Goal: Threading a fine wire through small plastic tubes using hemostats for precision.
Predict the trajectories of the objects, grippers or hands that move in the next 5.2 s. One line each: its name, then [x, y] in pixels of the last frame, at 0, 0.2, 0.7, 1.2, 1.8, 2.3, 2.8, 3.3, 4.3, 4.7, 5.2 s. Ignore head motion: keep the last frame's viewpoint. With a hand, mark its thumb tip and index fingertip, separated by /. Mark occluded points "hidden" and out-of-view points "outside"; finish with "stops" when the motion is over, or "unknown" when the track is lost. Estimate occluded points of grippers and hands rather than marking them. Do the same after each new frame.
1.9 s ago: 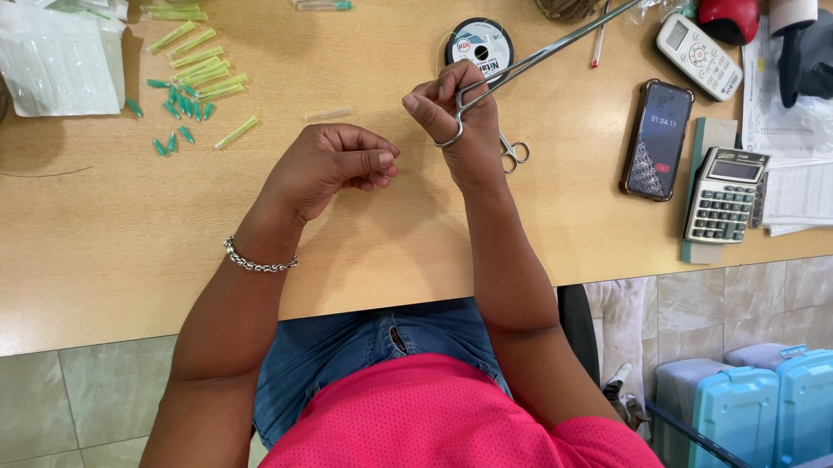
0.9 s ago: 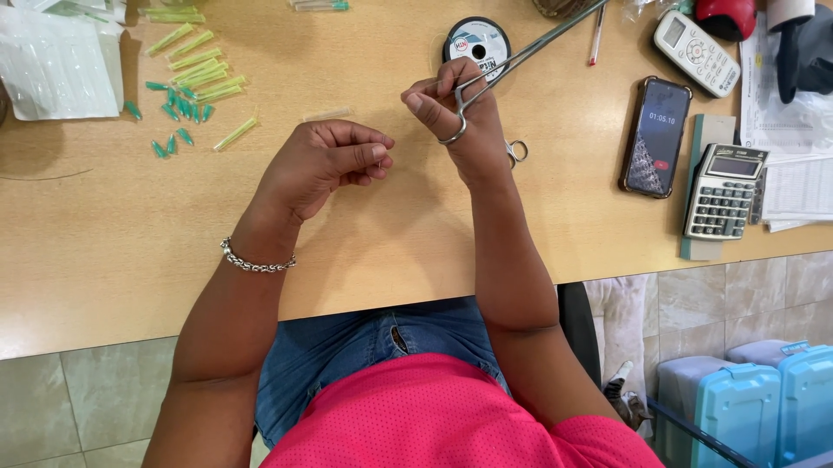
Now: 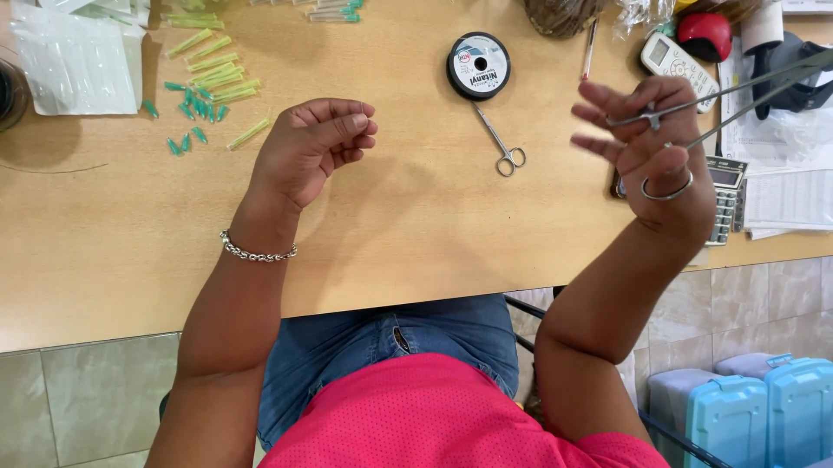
long steel hemostat: [742, 101] [685, 80] [476, 134] [499, 38] [513, 39] [512, 40] [517, 40] [517, 43] [537, 56] [517, 76] [518, 76]
thin yellow nylon thread: hidden hidden hidden [383, 111] [383, 110] [381, 109] [382, 108] [381, 109] [377, 101] [360, 86] [359, 85]
left hand: [365, 121]/[370, 111] [353, 111]/[356, 101] [356, 114]/[355, 98] [388, 146]/[392, 140] [392, 151]/[393, 148] [393, 154]/[393, 152] [394, 155]/[394, 153] [392, 154]/[393, 152] [385, 133]/[383, 124] [375, 114]/[373, 107] [379, 118]/[376, 111]
right hand: [685, 164]/[644, 109] [589, 173]/[604, 148] [426, 194]/[457, 179] [404, 121]/[436, 114] [399, 131]/[439, 121] [398, 132]/[437, 122] [400, 130]/[436, 121] [402, 129]/[439, 121] [405, 123]/[445, 114] [390, 129]/[428, 126] [394, 128]/[430, 125]

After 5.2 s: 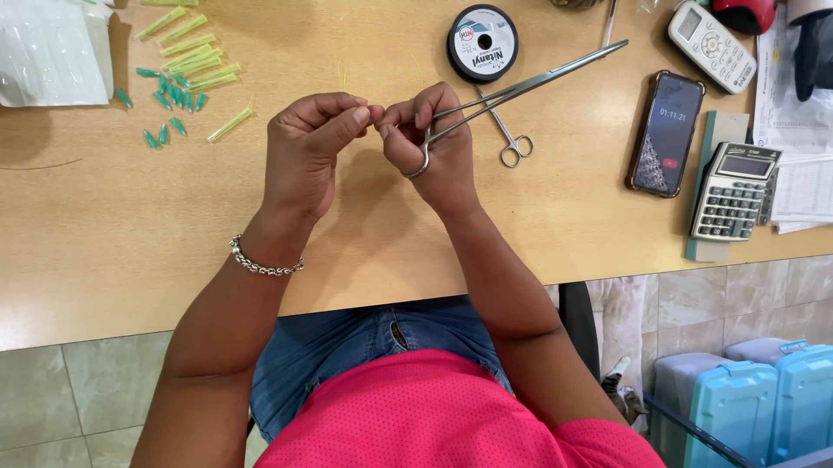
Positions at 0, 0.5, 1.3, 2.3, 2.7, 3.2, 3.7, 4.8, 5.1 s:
long steel hemostat: [510, 94] [402, 149] [412, 210] stops
small steel scissors: [502, 129] [502, 129] [507, 131] [392, 214] [376, 179] [382, 169] [530, 143] [549, 141] [549, 141]
thin yellow nylon thread: [344, 78] [311, 60] [301, 56] [313, 75] [313, 78] [316, 78] [321, 77] [394, 81] [390, 83]
fine metal needle: hidden [319, 84] [355, 106] [366, 103] [371, 111] [373, 113] hidden [392, 151] [393, 152]
left hand: [367, 115]/[363, 106] [305, 75]/[297, 69] [342, 94]/[333, 88] [344, 94]/[339, 93] [359, 107]/[356, 104] [361, 108]/[358, 108] [360, 107]/[359, 104] [390, 137]/[393, 127] [392, 138]/[393, 133]
right hand: [384, 126]/[424, 122] [418, 207]/[431, 157] [526, 160]/[525, 141] [363, 249]/[369, 229] [348, 214]/[360, 201] [347, 200]/[367, 199] [512, 192]/[553, 142] [439, 115]/[434, 108] [385, 113]/[387, 112]

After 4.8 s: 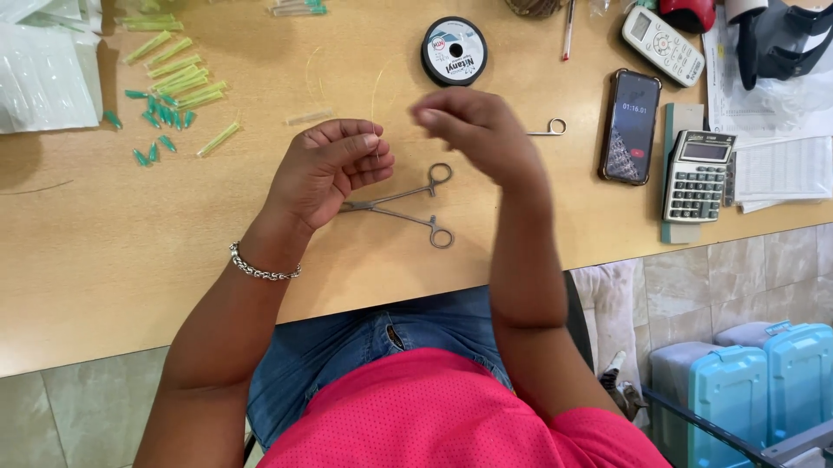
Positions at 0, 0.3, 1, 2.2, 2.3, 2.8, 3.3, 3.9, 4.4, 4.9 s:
long steel hemostat: [388, 205] [388, 205] [388, 205] [388, 205] [388, 205] [388, 205] [391, 215] [378, 179] [267, 135] [302, 98]
thin yellow nylon thread: [375, 88] [372, 91] [369, 93] [364, 87] [365, 86] [333, 90] [326, 88] [319, 70] [286, 58] [299, 66]
fine metal needle: [377, 153] [378, 155] [378, 153] [375, 153] [374, 150] [352, 127] [350, 124] [338, 119] hidden hidden
left hand: [374, 140]/[376, 131] [377, 142]/[377, 137] [378, 143]/[377, 142] [374, 140]/[379, 138] [373, 138]/[378, 137] [347, 115]/[350, 113] [346, 115]/[346, 109] [332, 109]/[334, 100] [306, 92]/[299, 79] [329, 109]/[328, 104]
right hand: [419, 117]/[414, 111] [369, 119]/[370, 118] [369, 119]/[375, 125] [382, 108]/[369, 113] [382, 110]/[368, 115] [472, 182]/[476, 150] [450, 236]/[433, 189] [407, 258]/[431, 208] [376, 199]/[336, 208] [441, 197]/[358, 211]

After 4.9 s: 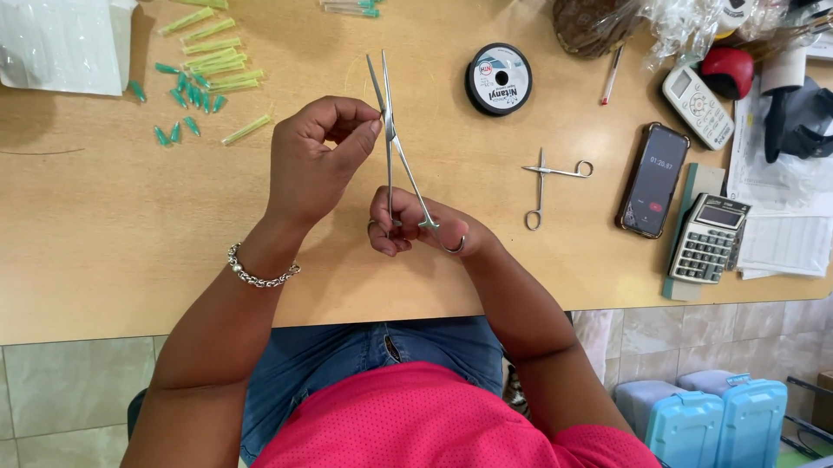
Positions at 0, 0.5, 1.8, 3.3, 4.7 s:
thin yellow nylon thread: [354, 75] [349, 72] [350, 72] [401, 84] [413, 95]
right hand: [478, 236]/[383, 229] [474, 237]/[387, 230] [467, 238]/[400, 236] [456, 240]/[390, 237] [476, 222]/[405, 236]

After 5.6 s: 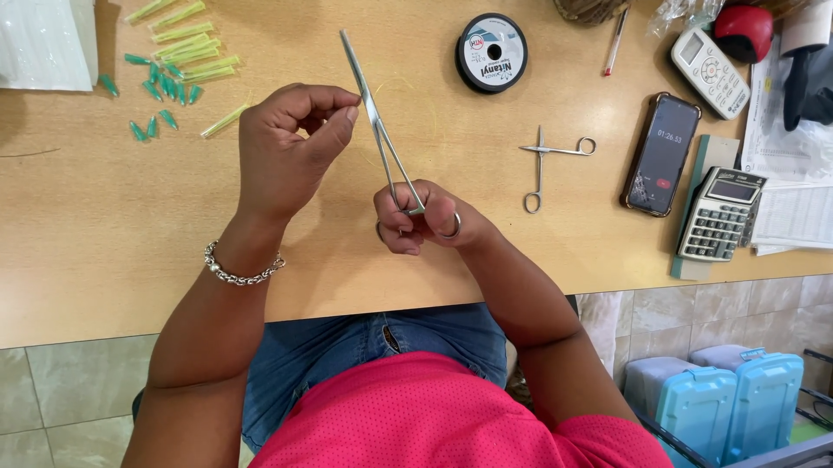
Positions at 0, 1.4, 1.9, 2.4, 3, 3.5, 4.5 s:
thin yellow nylon thread: [397, 81] [390, 66] [389, 57] stops
right hand: [447, 208]/[408, 227] [465, 201]/[393, 230] [462, 202]/[397, 228] [452, 209]/[397, 229] [436, 215]/[400, 227] [451, 209]/[401, 229] [441, 213]/[406, 228]

